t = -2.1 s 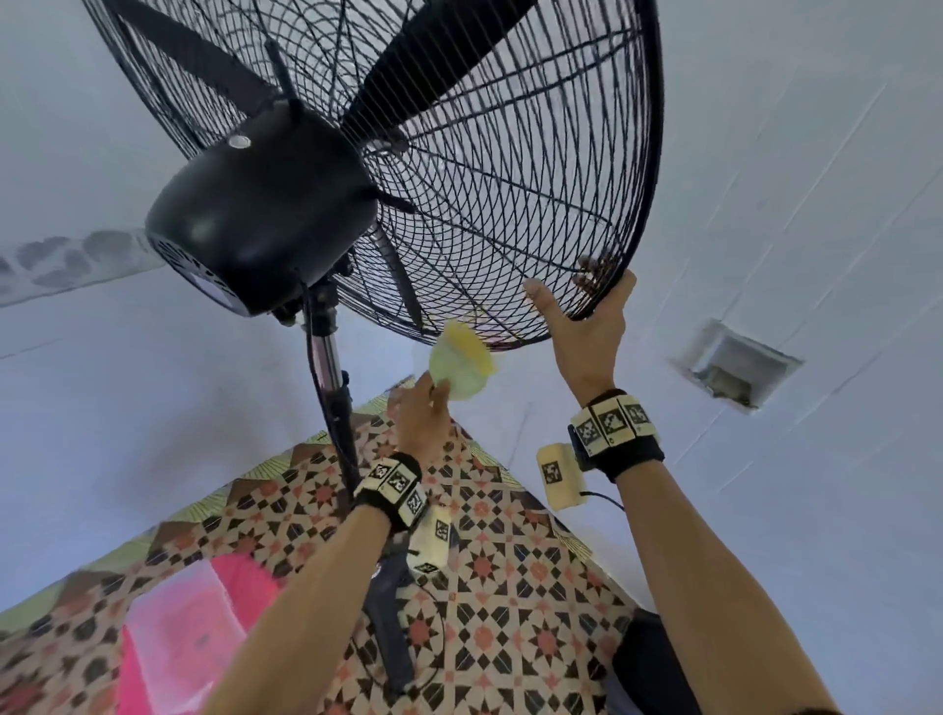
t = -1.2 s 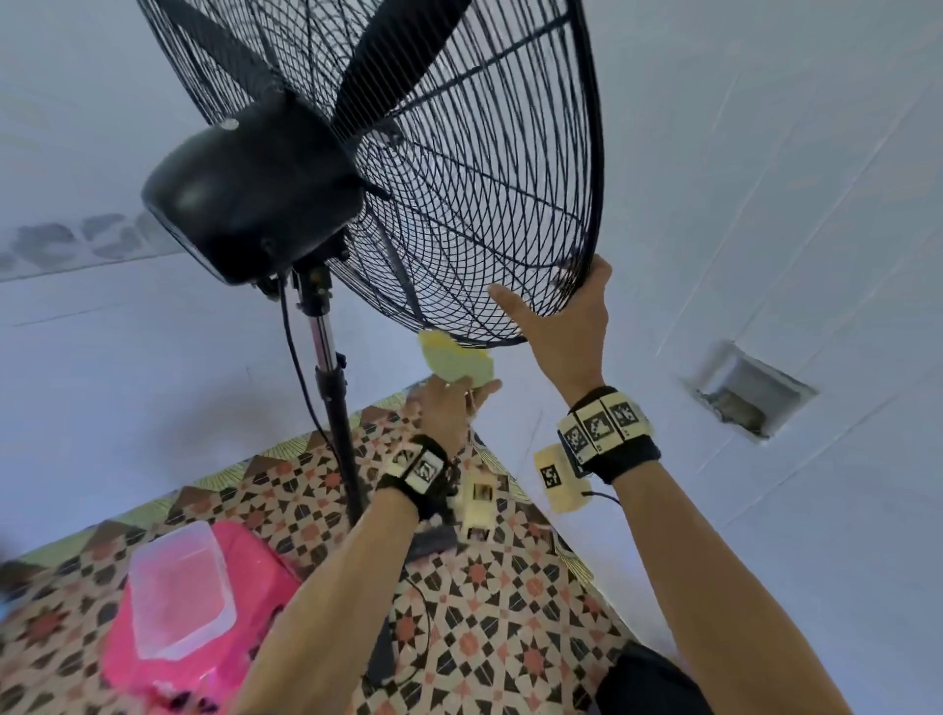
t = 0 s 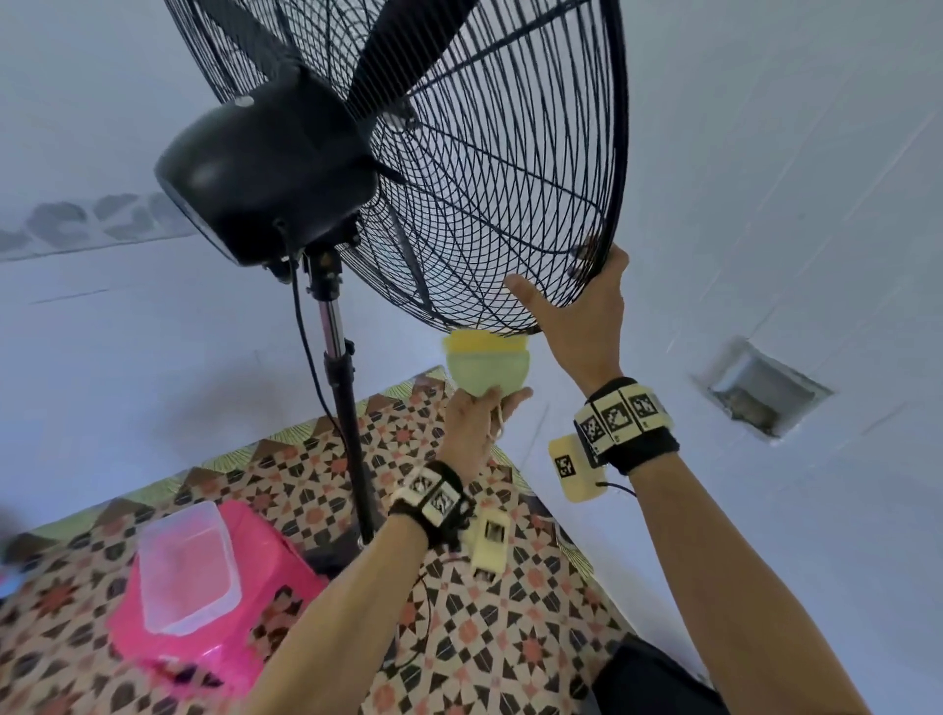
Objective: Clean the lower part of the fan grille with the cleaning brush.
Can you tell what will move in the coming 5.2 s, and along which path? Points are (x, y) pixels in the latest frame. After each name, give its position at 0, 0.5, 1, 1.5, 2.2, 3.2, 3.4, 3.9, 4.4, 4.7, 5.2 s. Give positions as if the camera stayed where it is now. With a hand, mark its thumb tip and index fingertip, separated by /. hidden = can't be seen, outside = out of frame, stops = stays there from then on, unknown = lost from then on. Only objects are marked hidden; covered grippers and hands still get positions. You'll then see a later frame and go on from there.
yellow-green cleaning brush: (486, 363) (485, 348) (394, 241) (401, 244) (393, 258) (430, 291) (484, 357) (496, 362) (461, 375) (511, 372) (516, 375)
black pedestal fan: (354, 136) (350, 130) (344, 112) (343, 115) (336, 116) (341, 128) (343, 127) (341, 129) (352, 133) stops
left hand: (499, 389)/(503, 375) (488, 376)/(493, 359) (368, 249)/(352, 220) (370, 255)/(364, 222) (371, 267)/(356, 235) (403, 295)/(378, 268) (456, 359)/(447, 327) (479, 383)/(456, 354) (494, 384)/(489, 373) (528, 390)/(533, 391) (527, 390)/(525, 385)
right hand: (515, 276)/(588, 249) (519, 271)/(588, 243) (518, 270)/(592, 239) (516, 274)/(588, 245) (511, 277)/(587, 251) (507, 284)/(582, 261) (507, 280)/(582, 256) (538, 271)/(583, 254) (533, 281)/(578, 264) (534, 278)/(578, 261) (534, 289)/(580, 266)

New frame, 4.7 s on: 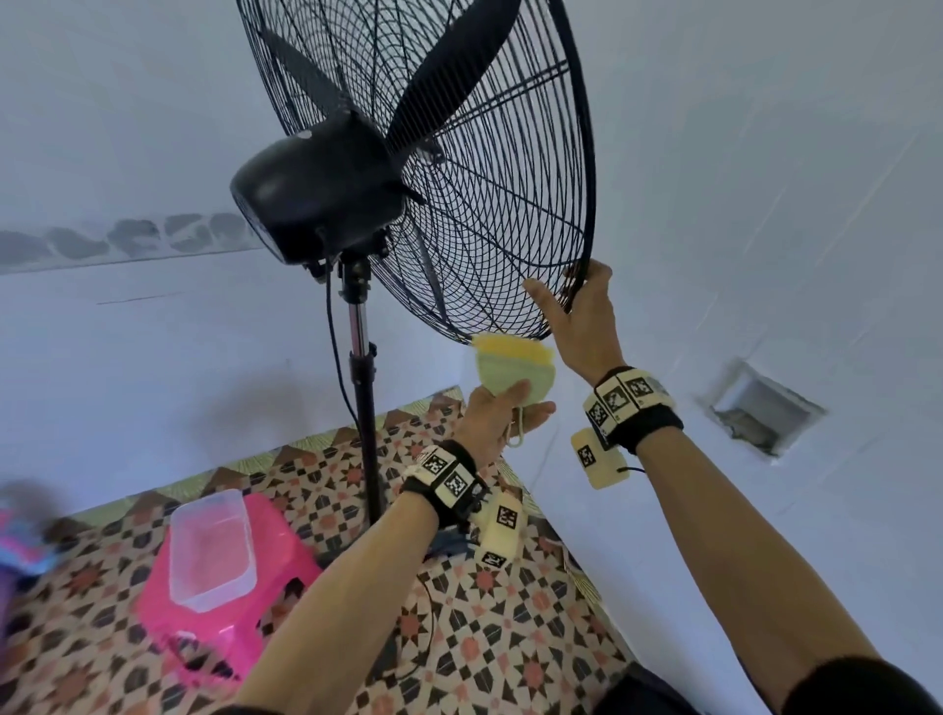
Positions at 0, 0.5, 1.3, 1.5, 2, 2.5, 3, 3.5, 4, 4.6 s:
yellow-green cleaning brush: (513, 367) (517, 371) (482, 341) (435, 315) (406, 237) (421, 214) (412, 209) (413, 248) (405, 203) (415, 227)
black pedestal fan: (389, 159) (392, 159) (390, 159) (384, 152) (371, 147) (359, 138) stops
left hand: (527, 384)/(532, 386) (526, 384)/(526, 381) (485, 359)/(484, 354) (441, 334)/(437, 323) (386, 253)/(373, 223) (388, 220)/(394, 207) (381, 208)/(376, 186) (394, 242)/(397, 229) (372, 213)/(378, 201) (390, 247)/(391, 242)
right hand: (531, 282)/(573, 271) (532, 291)/(574, 275) (540, 285)/(582, 271) (542, 280)/(583, 270) (532, 266)/(577, 256) (517, 187)/(596, 167) (519, 186)/(594, 171) (516, 189)/(593, 174) stops

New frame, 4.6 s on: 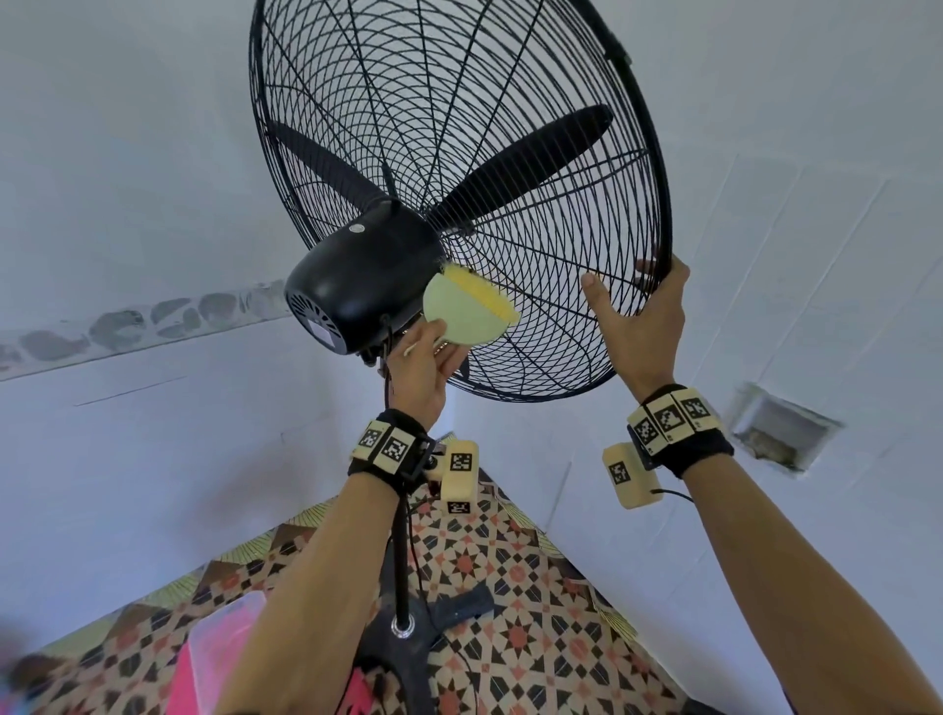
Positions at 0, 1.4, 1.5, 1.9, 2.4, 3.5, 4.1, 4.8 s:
yellow-green cleaning brush: (467, 307) (470, 327) (471, 315) (473, 316) (490, 312) (487, 342) (503, 348) (500, 364)
left hand: (445, 329)/(443, 323) (448, 341)/(441, 337) (446, 335)/(444, 330) (448, 335)/(440, 328) (463, 331)/(454, 322) (470, 361)/(473, 372) (481, 368)/(489, 372) (483, 381)/(488, 390)
right hand: (593, 275)/(651, 254) (595, 278)/(654, 262) (592, 279)/(652, 261) (577, 311)/(654, 254) (576, 307)/(649, 254) (580, 308)/(653, 257) (577, 310)/(650, 260) (598, 289)/(652, 256)

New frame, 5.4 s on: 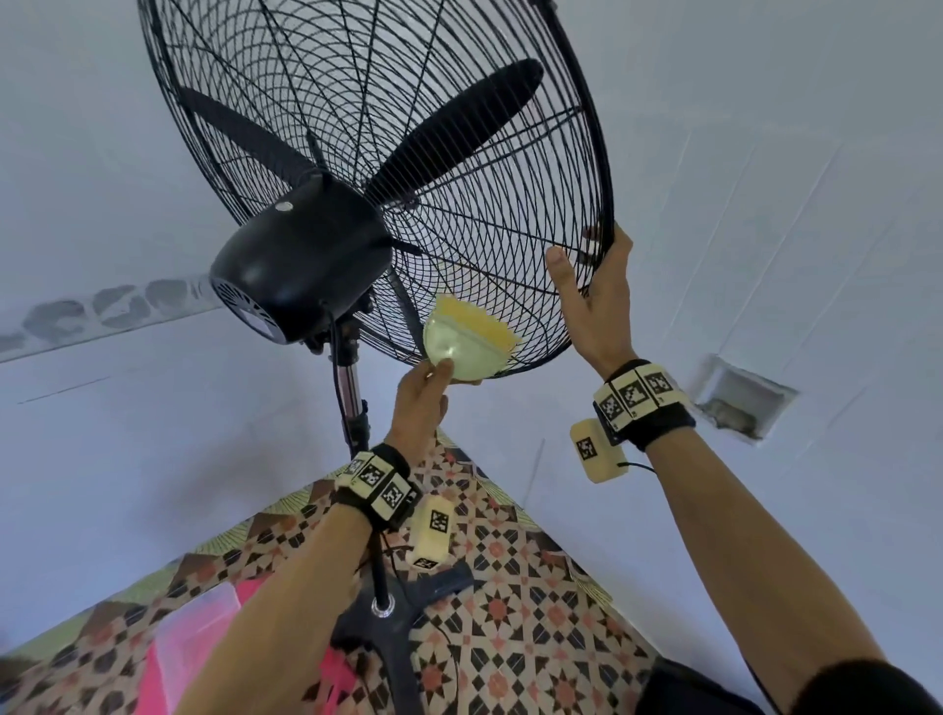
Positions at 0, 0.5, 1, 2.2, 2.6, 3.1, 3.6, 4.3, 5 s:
yellow-green cleaning brush: (469, 339) (489, 317) (513, 309) (515, 340) (521, 375) (538, 331) (530, 391) (541, 388) (557, 339)
black pedestal fan: (362, 206) (366, 210) (377, 212) (390, 219) (398, 222) (408, 226) stops
left hand: (444, 358)/(453, 369) (464, 343)/(470, 351) (491, 339)/(498, 352) (496, 365)/(495, 374) (509, 401)/(512, 423) (530, 370)/(530, 384) (547, 416)/(537, 402) (551, 406)/(547, 407) (569, 361)/(569, 357)
right hand: (557, 251)/(602, 221) (559, 254)/(598, 230) (598, 255)/(600, 234) (601, 254)/(594, 236) (599, 264)/(599, 256) (602, 262)/(602, 258) (600, 260)/(600, 259) (612, 251)/(601, 277) (609, 245)/(596, 275)

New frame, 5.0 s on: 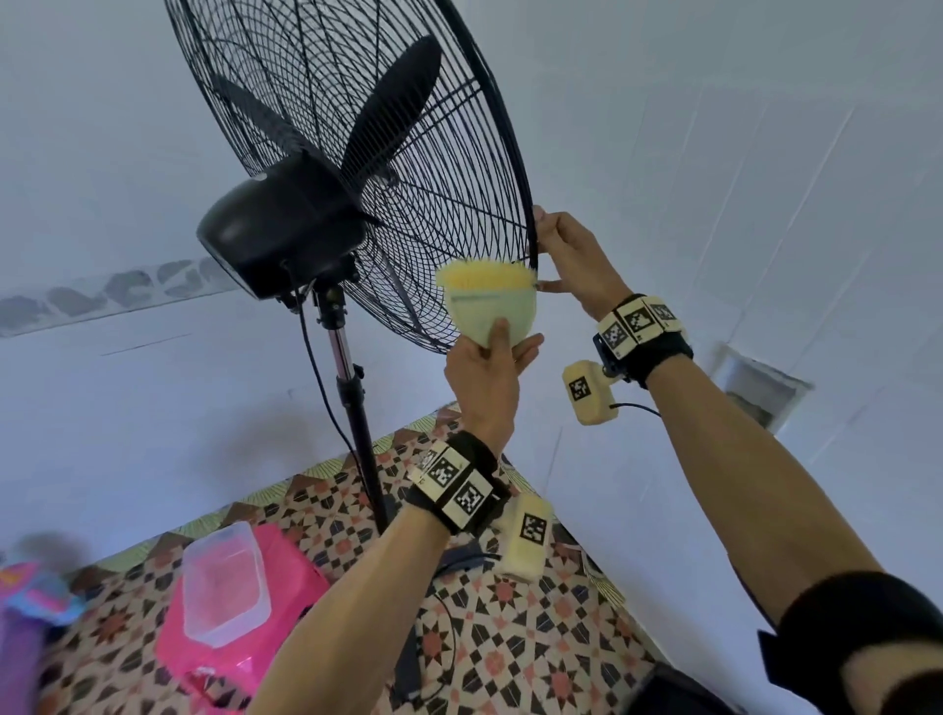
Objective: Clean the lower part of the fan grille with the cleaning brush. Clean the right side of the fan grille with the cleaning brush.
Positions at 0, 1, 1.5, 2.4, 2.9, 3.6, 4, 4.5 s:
yellow-green cleaning brush: (489, 301) (470, 279) (507, 245) (577, 175) (535, 197) (491, 184) (484, 182) (428, 188)
black pedestal fan: (345, 189) (330, 178) (294, 157) (298, 155) (297, 152) (282, 144) stops
left hand: (498, 322)/(503, 320) (479, 307)/(485, 303) (413, 157)/(430, 143) (409, 119)/(472, 73) (410, 118)/(470, 68) (355, 91)/outside (378, 85)/outside (379, 85)/outside
right hand: (536, 207)/(534, 240) (494, 357)/(475, 302) (507, 286)/(510, 250) (581, 177)/(597, 176) (541, 194)/(559, 191) (495, 195)/(534, 184) (494, 193)/(526, 184) (430, 204)/(468, 189)

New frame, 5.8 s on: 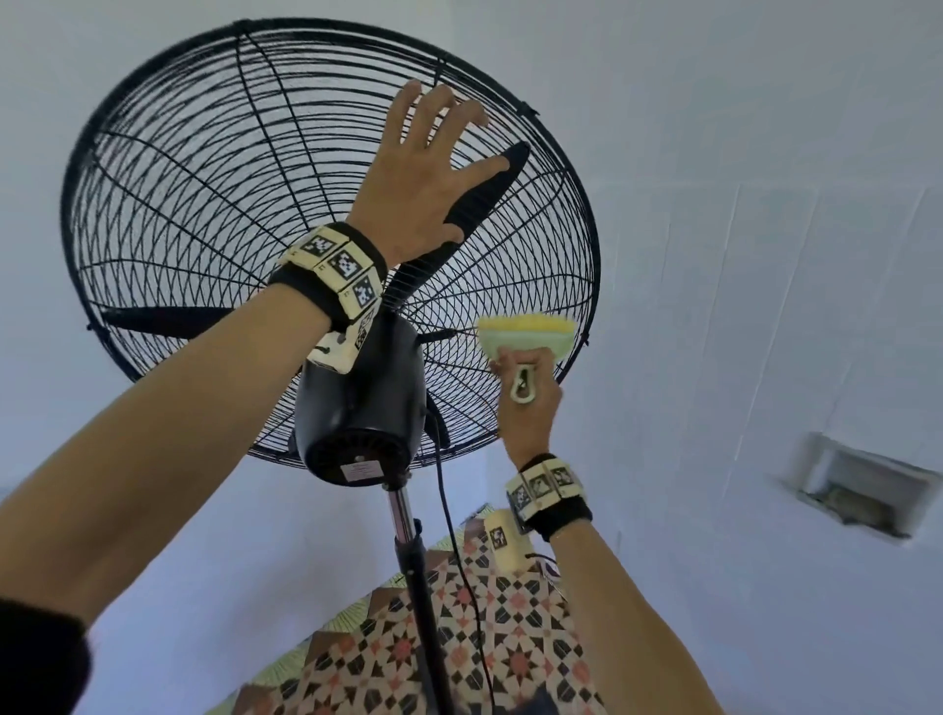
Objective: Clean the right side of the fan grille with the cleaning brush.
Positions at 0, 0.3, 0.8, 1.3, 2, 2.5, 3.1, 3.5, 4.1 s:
yellow-green cleaning brush: (525, 338) (488, 344) (478, 342) (513, 338) (593, 330) (458, 301) (449, 312) (465, 324) (483, 312)
left hand: (453, 236)/(491, 152) (458, 236)/(497, 151) (455, 239)/(494, 154) (455, 234)/(494, 152) (437, 225)/(493, 151) (425, 234)/(445, 144) (420, 234)/(421, 147) stops
right hand: (505, 353)/(511, 365) (472, 367)/(480, 377) (463, 366)/(472, 376) (491, 357)/(496, 368) (577, 334)/(578, 350) (442, 348)/(444, 338) (436, 351)/(447, 352) (439, 358)/(448, 352) (458, 335)/(464, 337)

